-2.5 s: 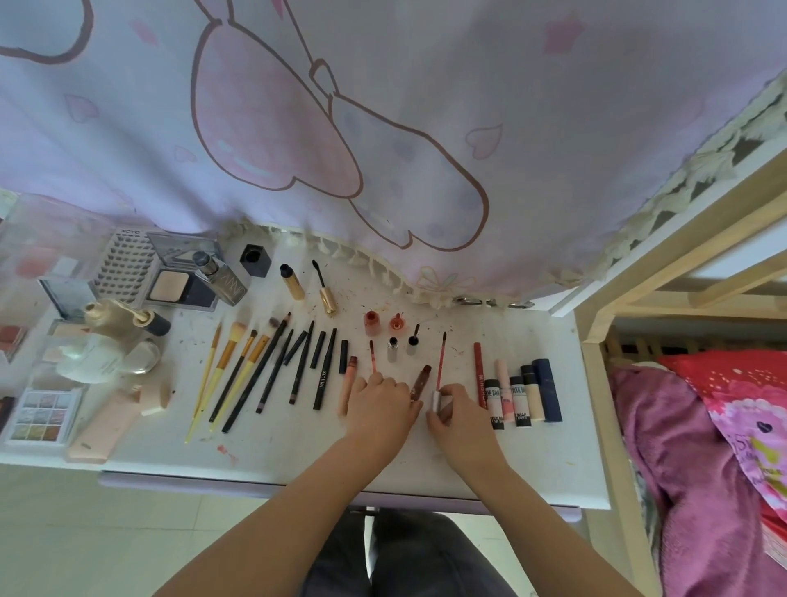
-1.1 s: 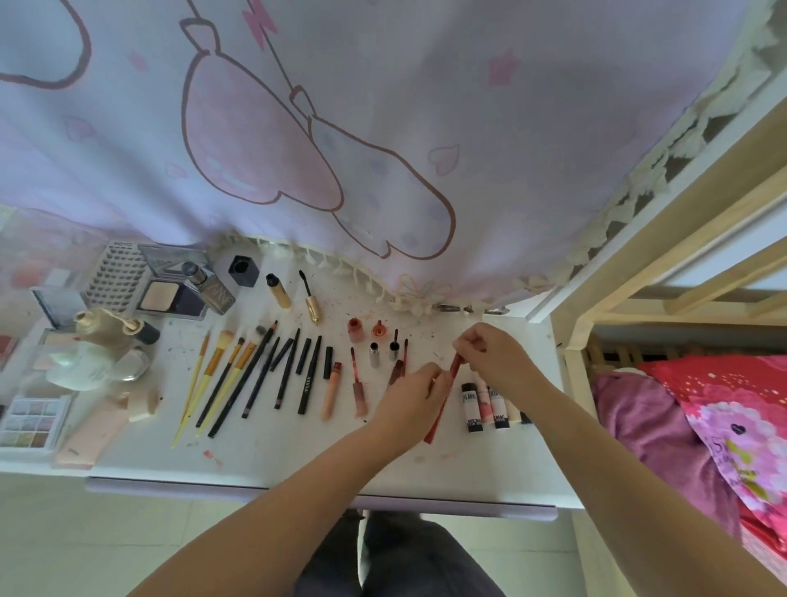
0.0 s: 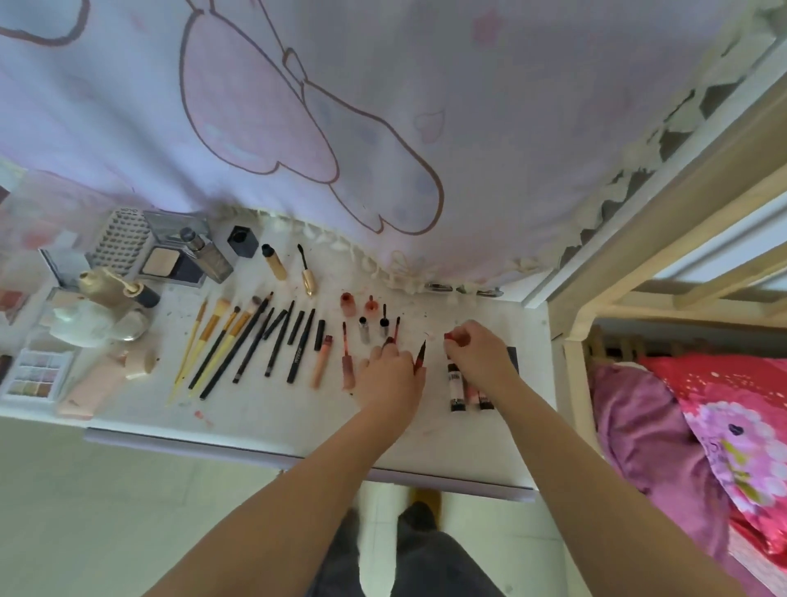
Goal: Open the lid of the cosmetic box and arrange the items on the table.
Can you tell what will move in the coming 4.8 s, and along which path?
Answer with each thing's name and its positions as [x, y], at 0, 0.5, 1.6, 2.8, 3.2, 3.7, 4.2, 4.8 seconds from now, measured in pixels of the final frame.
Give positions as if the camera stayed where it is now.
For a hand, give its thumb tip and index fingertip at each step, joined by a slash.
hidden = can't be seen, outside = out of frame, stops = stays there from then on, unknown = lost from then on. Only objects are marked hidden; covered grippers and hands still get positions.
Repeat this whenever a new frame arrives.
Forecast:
red lip pencil: [419, 359] [421, 357] [445, 374] stops
red lip pencil cap: [449, 336] hidden [430, 352] stops
white lip tint bottle: [456, 390] [456, 390] [443, 387] [468, 363] [458, 337] stops
black lip tint applicator cap: [453, 368] hidden [457, 377] [521, 355] [485, 325] [477, 331] stops
pink lipstick: [471, 394] [471, 394] [471, 394] hidden hidden hidden [441, 374] [452, 394]
pink lipstick cap: hidden hidden hidden hidden hidden hidden [452, 357] [471, 386]
left hand: [421, 358]/[405, 360] [417, 360]/[397, 354] [450, 381]/[450, 402] [474, 364]/[472, 359] [463, 336]/[459, 332] [458, 360]/[445, 336] [438, 392]/[421, 389] [453, 398]/[447, 404]
right hand: [446, 338]/[448, 335] [433, 332]/[437, 329] [450, 363]/[445, 373] [528, 361]/[511, 355] [482, 332]/[480, 320] [480, 337]/[483, 312] [485, 370]/[479, 371] [469, 377]/[465, 382]

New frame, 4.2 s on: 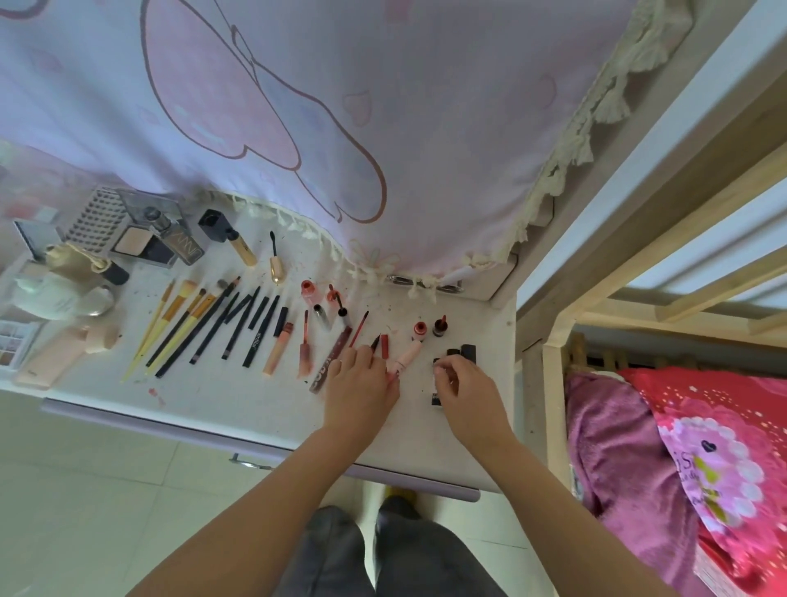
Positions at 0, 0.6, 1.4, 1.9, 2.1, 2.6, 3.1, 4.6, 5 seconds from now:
pink lipstick: [398, 368] [394, 388] [378, 372] stops
pink lipstick cap: [411, 352] [412, 380] [433, 366] [416, 357] [409, 360] stops
white lip tint bottle: [437, 396] [437, 396] [437, 396] [437, 396] [437, 396] [437, 396] [425, 392] [371, 436] [375, 406]
black lip tint applicator cap: [439, 362] [439, 362] [439, 362] [439, 362] [439, 362] [439, 362] [435, 377] [459, 423] [404, 402]
left hand: [393, 386]/[375, 382] [394, 391]/[390, 396] [380, 379]/[391, 387] [388, 374]/[385, 361] [385, 380]/[384, 365] [393, 419]/[389, 416] [430, 396]/[415, 385] [378, 438]/[378, 431] [382, 402]/[378, 393]
right hand: [437, 366]/[433, 367] [410, 370]/[406, 375] [426, 361]/[422, 368] [410, 355]/[413, 358] [405, 359]/[407, 356] [454, 348]/[446, 342] [422, 370]/[427, 369] [458, 426]/[445, 412] [401, 402]/[404, 391]

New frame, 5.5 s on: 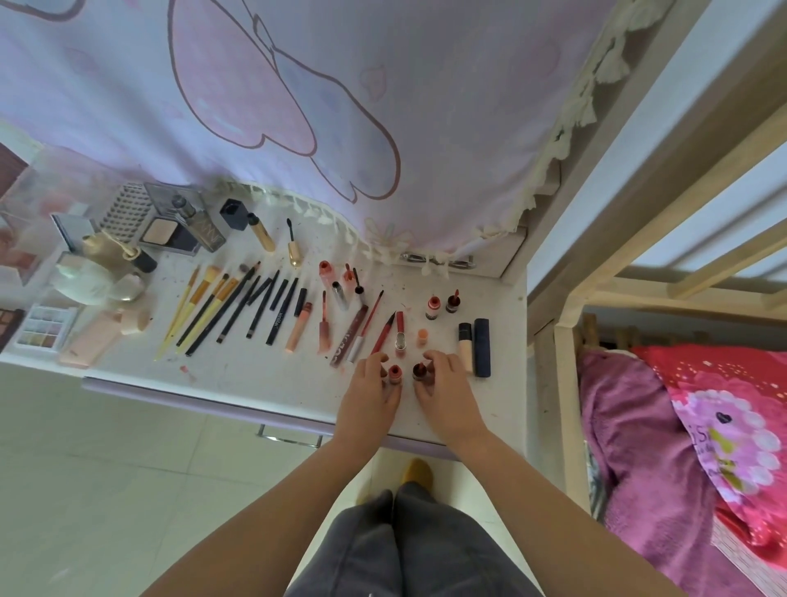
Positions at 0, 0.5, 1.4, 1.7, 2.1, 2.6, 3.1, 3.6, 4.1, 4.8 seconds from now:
beige lip gloss tube: [465, 356] [465, 356] [474, 370] [477, 364] [481, 360] [486, 369] [486, 365] [474, 368] [452, 359] [451, 358]
black lip gloss applicator cap: [465, 331] [464, 332] [484, 355] [487, 350] [495, 350] [504, 358] [504, 348] [503, 329] [455, 332] [454, 336]
left hand: [400, 374]/[386, 356] [471, 388]/[459, 374] [479, 374]/[468, 368] [482, 358]/[478, 372] [490, 355]/[483, 371] [496, 365]/[481, 372] [494, 363]/[478, 365] [476, 369]/[468, 366] [452, 355]/[441, 352] [500, 367]/[478, 368]
right hand: [416, 374]/[422, 350] [472, 320]/[463, 311] [473, 336]/[486, 359] [481, 341]/[479, 354] [488, 343]/[488, 355] [490, 341]/[494, 360] [501, 343]/[500, 350] [503, 334]/[492, 330] [454, 333]/[450, 322] [487, 330]/[476, 325]

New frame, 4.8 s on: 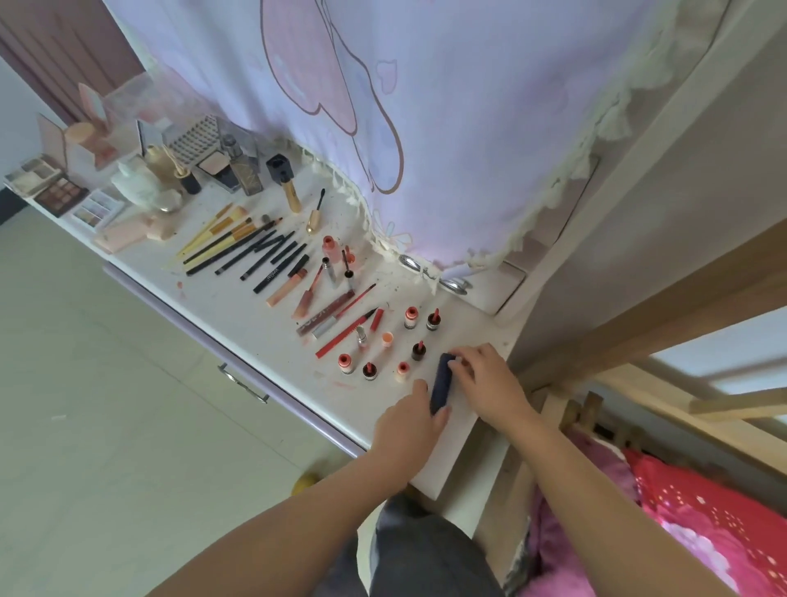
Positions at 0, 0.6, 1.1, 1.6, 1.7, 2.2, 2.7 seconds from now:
navy lipstick: [439, 396] [409, 402] [370, 396] [333, 398] [358, 385] [434, 406] [424, 392]
navy lipstick cap: [445, 366] [431, 389] [404, 383] [481, 347] [441, 354] [475, 374] [442, 373]
left hand: [448, 400]/[430, 393] [424, 401]/[414, 402] [391, 392]/[373, 416] [368, 385]/[344, 409] [381, 379]/[372, 398] [439, 406]/[438, 392] [428, 391]/[424, 381]
right hand: [453, 359]/[448, 352] [416, 358]/[423, 390] [403, 350]/[409, 389] [485, 311]/[490, 349] [444, 323]/[433, 359] [466, 380]/[467, 363] [437, 382]/[434, 364]

